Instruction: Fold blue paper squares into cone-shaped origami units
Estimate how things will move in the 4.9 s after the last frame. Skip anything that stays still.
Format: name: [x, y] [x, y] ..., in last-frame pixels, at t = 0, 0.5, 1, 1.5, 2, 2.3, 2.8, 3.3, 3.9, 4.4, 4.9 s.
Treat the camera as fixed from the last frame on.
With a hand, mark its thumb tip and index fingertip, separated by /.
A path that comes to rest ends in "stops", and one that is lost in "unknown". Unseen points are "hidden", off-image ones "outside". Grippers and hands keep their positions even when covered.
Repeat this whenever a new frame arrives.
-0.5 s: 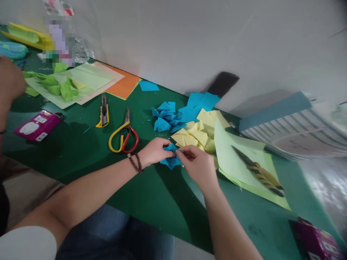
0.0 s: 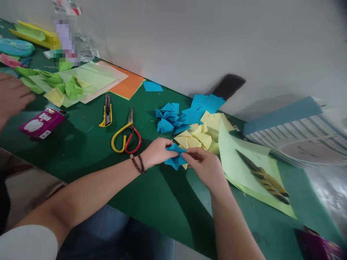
partly folded blue origami paper: [176, 156] [176, 157] [177, 160] [176, 161] [179, 157] [178, 161] [181, 155] [179, 161] [177, 166] [179, 166] [176, 166]
left hand: [179, 153]/[171, 154] [180, 150]/[174, 154] [180, 152]/[170, 155] [179, 152]/[170, 155] [180, 148]/[180, 150] [180, 150]/[181, 152] [178, 144]/[180, 143] [182, 150]/[184, 152] [180, 155]/[179, 157] [182, 154]/[180, 157] [172, 158]/[178, 156]
right hand: [181, 153]/[183, 153] [183, 152]/[183, 152] [182, 152]/[182, 155] [182, 153]/[183, 156] [184, 150]/[182, 152] [182, 153]/[181, 155] [186, 150]/[186, 152] [185, 153]/[184, 153] [182, 159]/[180, 159] [184, 158]/[182, 158] [180, 158]/[178, 157]

